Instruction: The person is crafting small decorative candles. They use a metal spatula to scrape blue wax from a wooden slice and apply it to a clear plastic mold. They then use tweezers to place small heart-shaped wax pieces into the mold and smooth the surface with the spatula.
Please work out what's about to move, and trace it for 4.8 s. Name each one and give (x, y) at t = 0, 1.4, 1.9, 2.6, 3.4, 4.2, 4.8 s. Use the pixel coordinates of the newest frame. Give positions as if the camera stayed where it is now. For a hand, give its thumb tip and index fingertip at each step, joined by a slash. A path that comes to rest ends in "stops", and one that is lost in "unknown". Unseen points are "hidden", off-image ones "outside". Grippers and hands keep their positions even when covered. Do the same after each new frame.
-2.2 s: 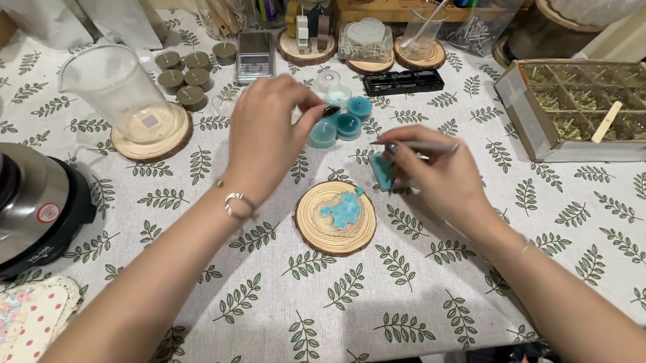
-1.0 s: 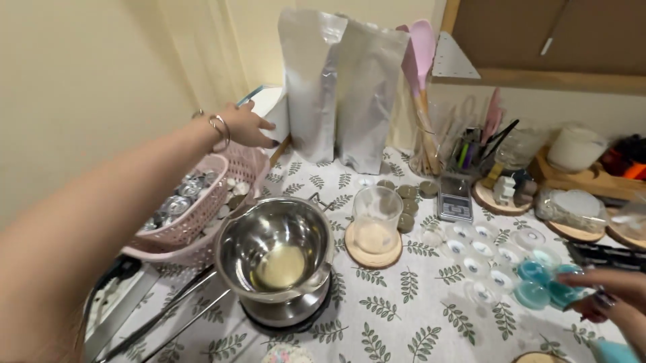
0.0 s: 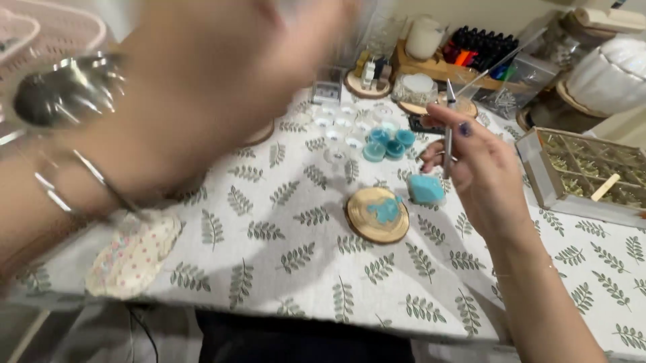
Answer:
silver craft knife: (448, 131) (366, 183) hidden hidden (366, 172) (329, 250) (329, 268)
white paper tissue: hidden (348, 222) (351, 216) (343, 196) (346, 223) (297, 237) (305, 237)
left hand: (348, 50)/(336, 54) (323, 205)/(321, 185) (332, 209)/(330, 201) (326, 209)/(337, 208) (316, 212)/(319, 188) (272, 227)/(267, 196) (326, 234)/(318, 181)
right hand: (462, 128)/(427, 108) (364, 207)/(362, 201) (389, 175)/(383, 170) (388, 173)/(382, 157) (366, 204)/(358, 194) (329, 257)/(333, 244) (411, 205)/(407, 196)

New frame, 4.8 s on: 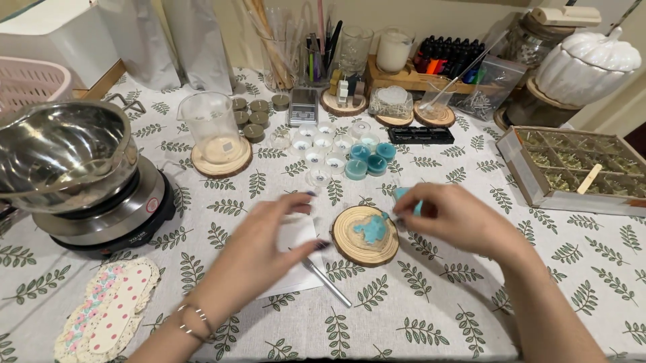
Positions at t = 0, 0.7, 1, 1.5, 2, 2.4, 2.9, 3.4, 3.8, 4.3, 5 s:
left hand: (315, 251)/(305, 196) (352, 269)/(353, 193) (350, 267)/(358, 189) (351, 260)/(353, 183) (367, 239)/(354, 164) (321, 169)/(310, 138) (307, 162)/(292, 125) (305, 159)/(288, 119) (306, 161)/(285, 120) (308, 162)/(290, 120) (315, 167)/(307, 160)
right hand: (399, 217)/(395, 207) (388, 244)/(383, 227) (395, 227)/(382, 210) (388, 225)/(388, 215) (402, 207)/(400, 196) (390, 135)/(385, 132) (339, 27)/(334, 25) (316, 31)/(308, 28) (351, 16)/(347, 14) (327, 42)/(335, 40) outside

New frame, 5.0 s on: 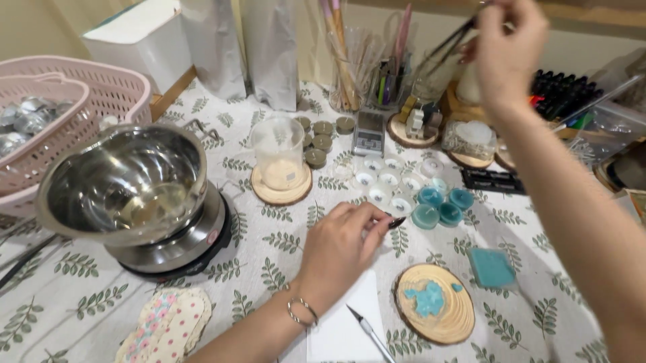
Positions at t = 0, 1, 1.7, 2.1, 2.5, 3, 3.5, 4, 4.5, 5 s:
black tweezers: (446, 45) (553, 220) (552, 126) (554, 123) (570, 117) (541, 113) (512, 108) (485, 104) (580, 182) outside
clear plastic box of wicks: (468, 139) (468, 139) (468, 139) (468, 139) (468, 139) (461, 136) (460, 141) (472, 126) (546, 201) (613, 240)
left hand: (387, 227)/(379, 217) outside/(455, 259) (427, 346)/(432, 245) (427, 347)/(424, 246) (429, 343)/(425, 246) (401, 314)/(424, 245) (423, 336)/(425, 246) (431, 347)/(427, 244) (439, 205)/(458, 168) (471, 151)/(492, 132)
right hand: (491, 11)/(482, 16) (572, 224)/(553, 217) (519, 136)/(562, 125) (523, 134)/(546, 131) (528, 142)/(555, 145) (467, 149)/(488, 118) (463, 151)/(482, 137) (482, 141)/(487, 121) (562, 226)/(563, 170) (636, 266)/(635, 207)

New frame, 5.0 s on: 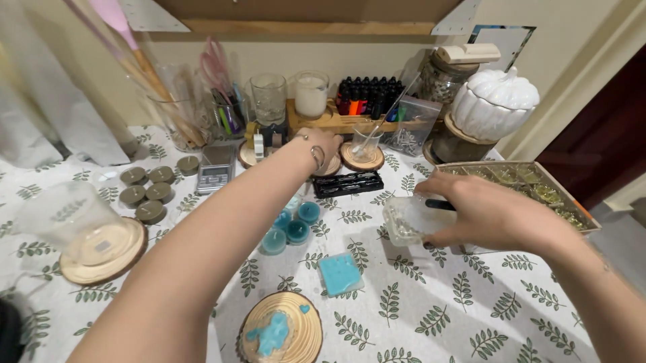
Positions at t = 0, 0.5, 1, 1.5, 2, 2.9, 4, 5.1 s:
black tweezers: (439, 204) (450, 215) (419, 186) hidden hidden (380, 111) hidden (503, 49)
clear plastic box of wicks: (416, 220) (424, 230) (400, 200) (318, 156) (312, 155) (369, 136) (313, 150) hidden
plain wooden slice coaster: (325, 161) (324, 164) (328, 144) (255, 131) (261, 147) (326, 159) (324, 180) (324, 180)
left hand: (318, 164)/(333, 143) (317, 168)/(331, 149) (308, 176)/(331, 120) (236, 173)/(243, 86) (246, 189)/(252, 106) (322, 184)/(308, 151) (281, 155)/(278, 149) (392, 126)/(402, 104)
right hand: (425, 241)/(421, 189) (439, 251)/(430, 197) (404, 220)/(404, 174) (325, 166)/(336, 154) (317, 164)/(328, 151) (374, 148)/(388, 120) (325, 162)/(332, 146) (481, 63)/(468, 47)

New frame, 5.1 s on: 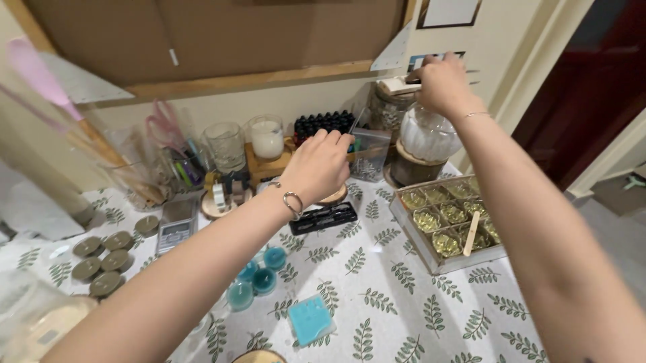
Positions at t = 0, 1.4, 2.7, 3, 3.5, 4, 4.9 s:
wooden slice with blue wax: (257, 358) (257, 358) (257, 358) (257, 358) (257, 358) (257, 358) outside
black tweezers: (439, 77) (433, 67) (416, 109) (383, 359) outside outside outside
white sticker sheet: hidden (411, 78) (257, 237) outside outside outside outside
left hand: (341, 163)/(348, 140) (391, 117)/(386, 92) (231, 201)/(239, 190) outside outside outside outside
right hand: (423, 91)/(408, 77) (428, 86)/(420, 51) (384, 122)/(386, 127) (341, 358)/(333, 350) outside (323, 356)/(310, 357) outside

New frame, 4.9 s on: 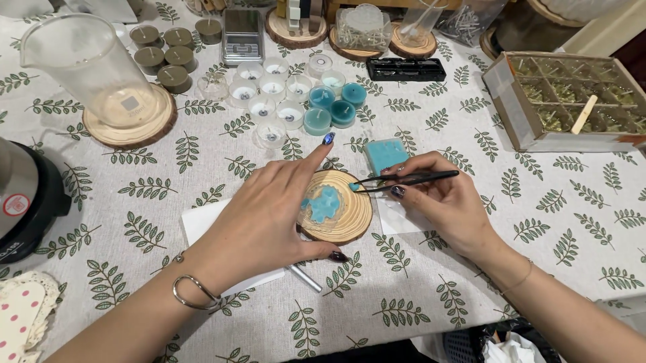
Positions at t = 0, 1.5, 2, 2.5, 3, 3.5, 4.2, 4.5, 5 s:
silver craft knife: (302, 276) (302, 276) (302, 276) (278, 262) (332, 228) (396, 153) (376, 171) (371, 171) (368, 172)
black tweezers: (406, 180) (457, 178) (435, 169) (432, 160) stops
small blue wax heart: (354, 187) (391, 194) (391, 194) (391, 194) hidden hidden hidden hidden hidden
left hand: (333, 257)/(321, 145) (333, 258)/(327, 140) (325, 263)/(327, 150) (276, 196)/(294, 163) (241, 180)/(235, 152) (297, 248)/(311, 180) (308, 238)/(312, 185) (307, 239)/(314, 185) (306, 232)/(317, 185)
right hand: (403, 192)/(402, 173) (449, 190)/(456, 169) (434, 191)/(420, 162) (308, 290)/(306, 272) (359, 259)/(334, 223) (390, 167)/(373, 158) (357, 178)/(352, 177) (355, 175)/(351, 183) (352, 177)/(347, 183)

